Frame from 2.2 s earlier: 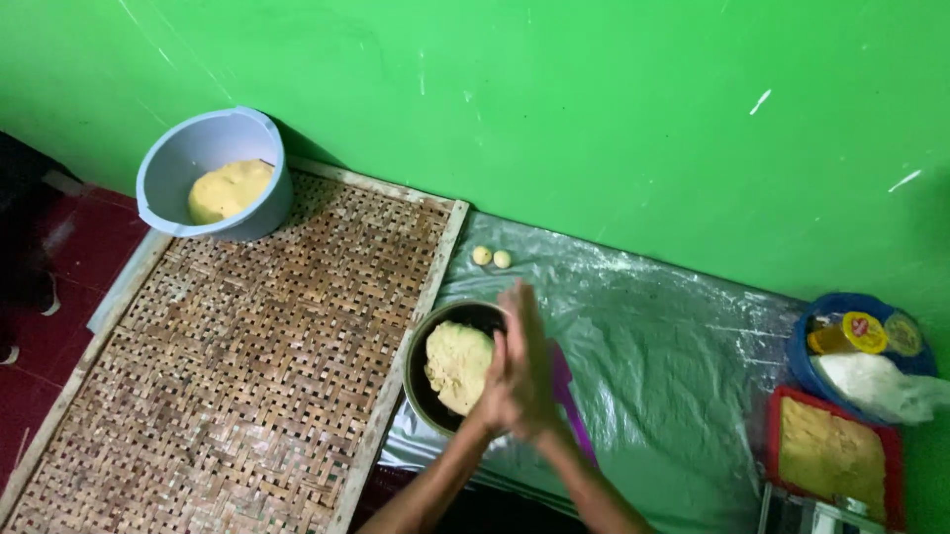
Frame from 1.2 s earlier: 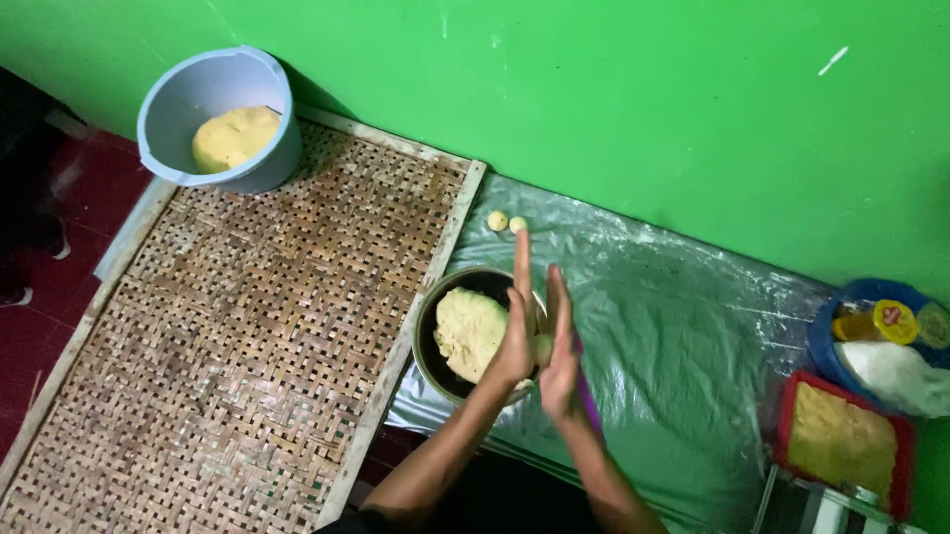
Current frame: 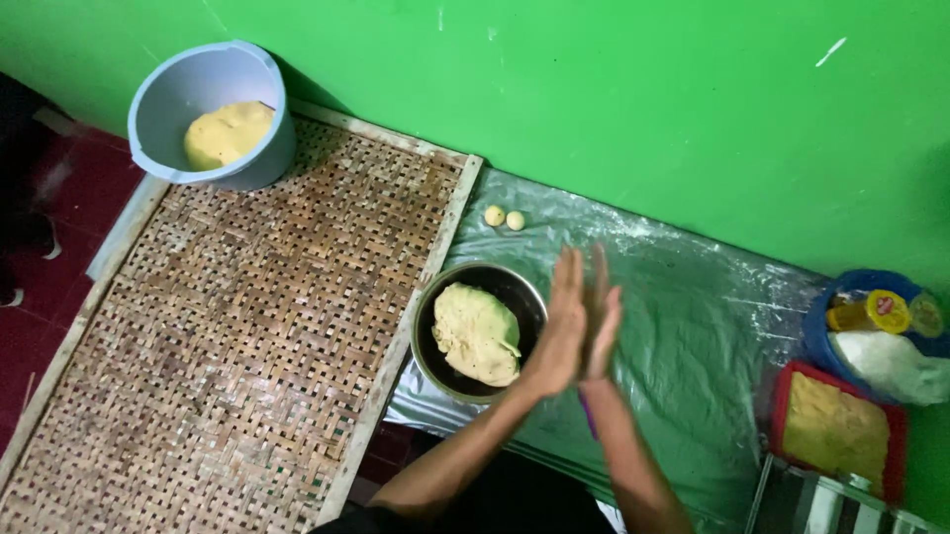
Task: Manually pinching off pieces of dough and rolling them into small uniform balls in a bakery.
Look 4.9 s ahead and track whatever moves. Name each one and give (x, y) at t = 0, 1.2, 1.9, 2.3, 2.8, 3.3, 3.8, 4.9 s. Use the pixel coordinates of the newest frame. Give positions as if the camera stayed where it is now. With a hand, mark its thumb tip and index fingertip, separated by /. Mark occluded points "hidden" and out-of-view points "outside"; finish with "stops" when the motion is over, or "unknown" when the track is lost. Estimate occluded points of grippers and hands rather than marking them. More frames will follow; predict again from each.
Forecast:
small dough ball: hidden (563, 324) (554, 302) (549, 230) (540, 220) stops
left hand: (577, 303)/(573, 251) (536, 305)/(543, 254) (505, 299)/(500, 281) (506, 313)/(507, 297) (506, 309)/(507, 295) (506, 308)/(508, 295) (500, 309)/(509, 294) (500, 381)/(528, 323)
right hand: (625, 297)/(609, 237) (570, 284)/(563, 232) (532, 301)/(534, 296) (540, 245)/(550, 224) (534, 239)/(541, 218) (538, 244)/(552, 209) (567, 326)/(570, 314) (503, 373)/(523, 367)

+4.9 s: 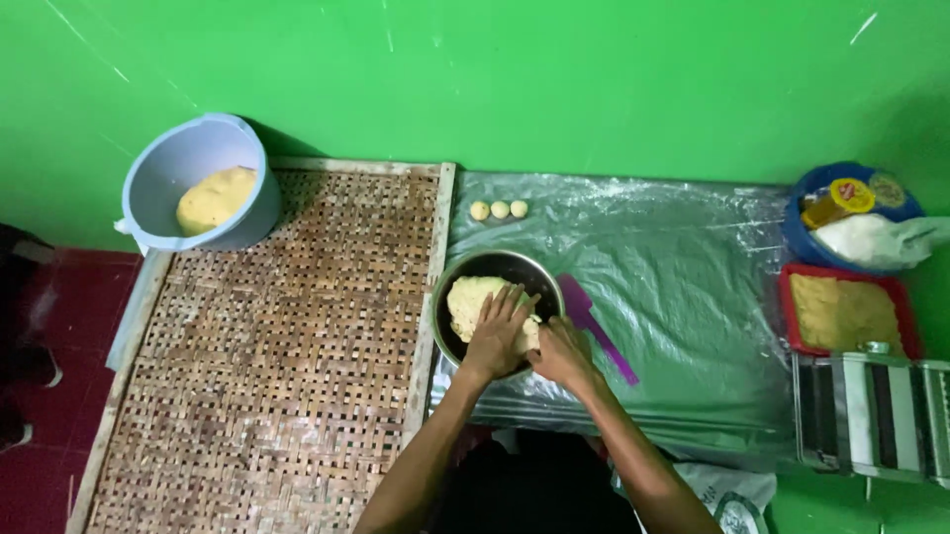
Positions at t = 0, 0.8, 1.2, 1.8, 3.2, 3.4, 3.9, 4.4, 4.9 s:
small dough ball: hidden hidden hidden (553, 335) (551, 341) (555, 344) (564, 370) (563, 343) (553, 347)
left hand: (528, 359)/(539, 296) (530, 350)/(528, 304) (529, 357)/(533, 300) (532, 350)/(535, 300) (535, 346)/(534, 305) (536, 345)/(536, 303) (538, 341)/(536, 299) (537, 330)/(538, 291) (521, 319)/(536, 298)
right hand: (528, 353)/(545, 342) (528, 334)/(544, 341) (537, 329)/(547, 338) (544, 340)/(549, 322) (557, 339)/(560, 347) (562, 335)/(560, 346) (563, 354)/(556, 361) (562, 333)/(561, 313) (549, 319)/(549, 366)

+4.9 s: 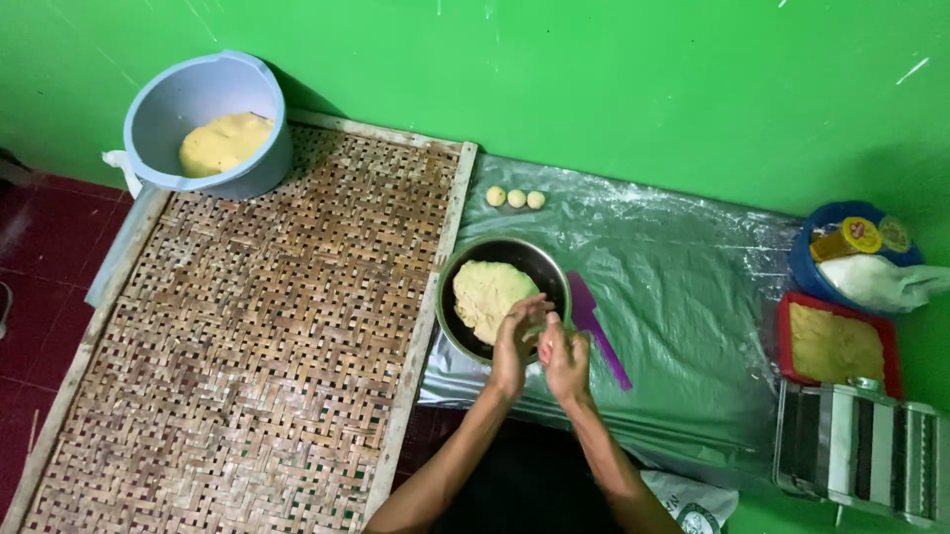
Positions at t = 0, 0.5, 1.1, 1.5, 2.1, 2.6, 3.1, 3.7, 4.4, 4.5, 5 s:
small dough ball: (552, 344) hidden hidden hidden hidden (539, 368) (538, 366) (537, 364) (539, 344) (539, 342) (544, 350)
left hand: (525, 313)/(541, 294) (544, 308)/(555, 323) (490, 294)/(501, 343) (493, 299)/(537, 307) (484, 293)/(539, 280) (517, 339)/(538, 295) (512, 326)/(519, 281) (542, 325)/(547, 308) (492, 294)/(547, 319) (485, 299)/(554, 316) (497, 296)/(537, 293)
right hand: (552, 316)/(545, 362) (523, 337)/(526, 294) (534, 337)/(528, 313) (524, 327)/(515, 311) (538, 341)/(523, 339) (509, 393)/(515, 319) (548, 341)/(548, 272) (546, 335)/(547, 308) (502, 333)/(503, 324) (519, 326)/(515, 314) (530, 331)/(535, 308)

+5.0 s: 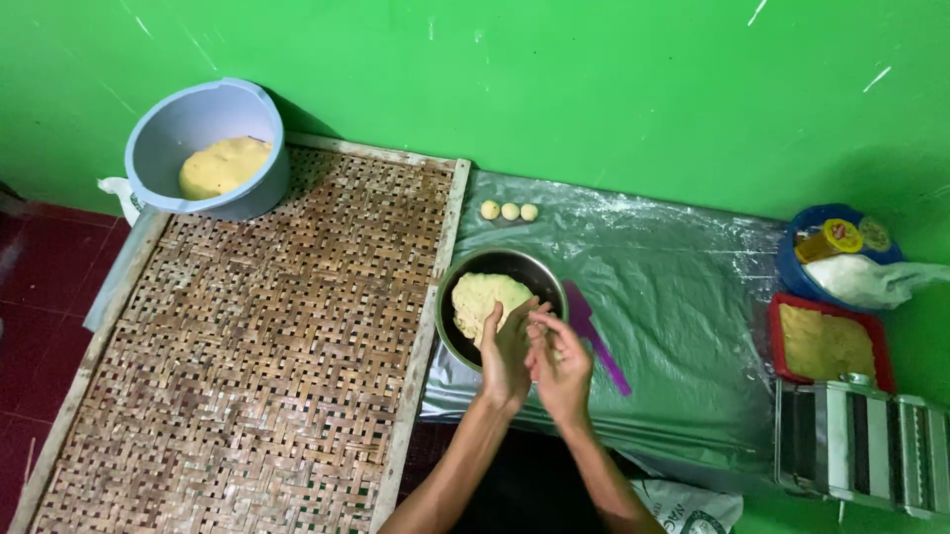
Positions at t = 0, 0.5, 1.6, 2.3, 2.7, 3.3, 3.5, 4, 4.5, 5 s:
small dough ball: (545, 354) (553, 365) (533, 356) (546, 353) (558, 353) (519, 359) (540, 358) (561, 359) (566, 354) (586, 335)
left hand: (497, 303)/(536, 299) (529, 326)/(549, 284) (498, 312)/(505, 248) (505, 336)/(516, 261) (534, 350)/(545, 277) (484, 305)/(489, 252) (505, 323)/(516, 265) (545, 341)/(551, 277) (538, 341)/(545, 280) (552, 325)/(559, 264)
right hand: (531, 336)/(535, 314) (564, 321)/(562, 271) (549, 382)/(536, 296) (564, 348)/(553, 279) (590, 300)/(575, 251) (533, 344)/(527, 292) (559, 339)/(546, 278) (568, 338)/(560, 291) (593, 319)/(582, 259) (607, 291)/(591, 244)

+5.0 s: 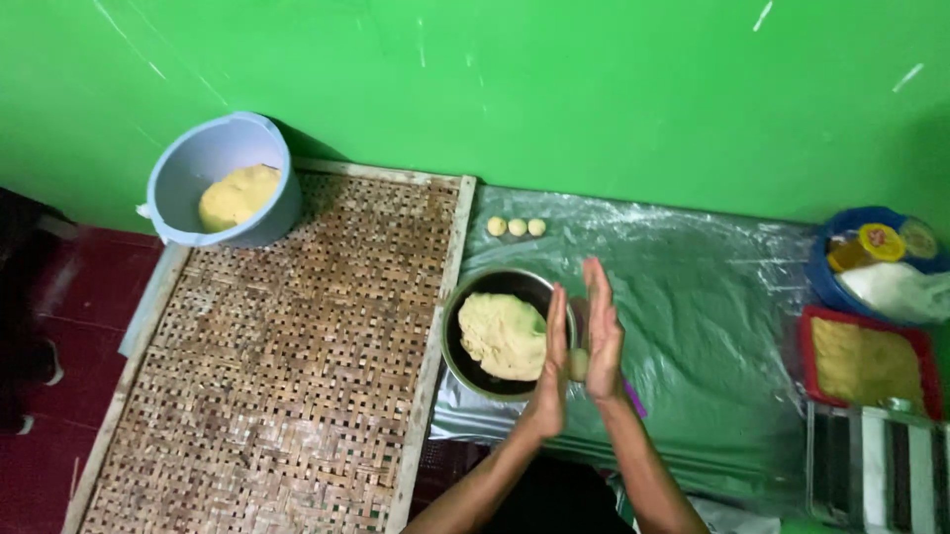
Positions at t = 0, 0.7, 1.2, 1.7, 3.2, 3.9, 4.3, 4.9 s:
small dough ball: (577, 365) (560, 337) (553, 306) (572, 246) (558, 216) stops
left hand: (543, 353)/(557, 283) (537, 289)/(521, 230) (523, 271)/(495, 220) (525, 296)/(501, 272) (512, 294)/(518, 287) (522, 355)/(528, 295) (526, 353)/(532, 298) (534, 345)/(537, 317)
right hand: (607, 313)/(594, 259) (553, 327)/(535, 299) (535, 307)/(519, 286) (565, 261)/(563, 245) (543, 331)/(545, 309) (525, 349)/(532, 304) (527, 346)/(533, 310) (535, 339)/(533, 322)

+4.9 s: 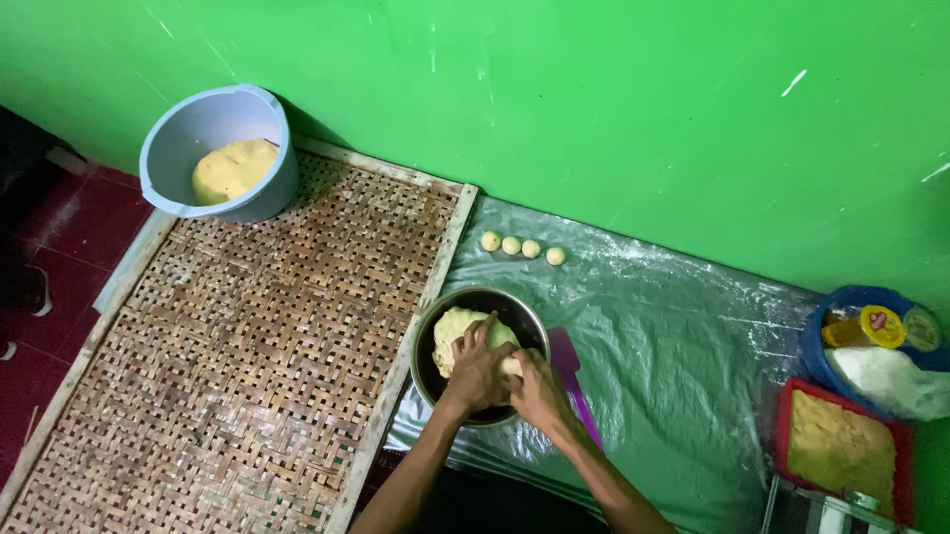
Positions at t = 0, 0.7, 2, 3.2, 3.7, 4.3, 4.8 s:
small piece of dough: hidden hidden (517, 389) (517, 375) (512, 380) (525, 376) (519, 345)
left hand: (507, 384)/(515, 355) (503, 390)/(510, 355) (499, 393)/(518, 369) (522, 389)/(517, 371) (522, 387)/(520, 371) (516, 372)/(522, 369) (519, 350)/(513, 367)
right hand: (511, 376)/(513, 357) (502, 361)/(513, 358) (516, 395)/(524, 406) (510, 376)/(515, 372) (510, 392)/(515, 396) (527, 362)/(521, 360) (521, 329)/(517, 332)

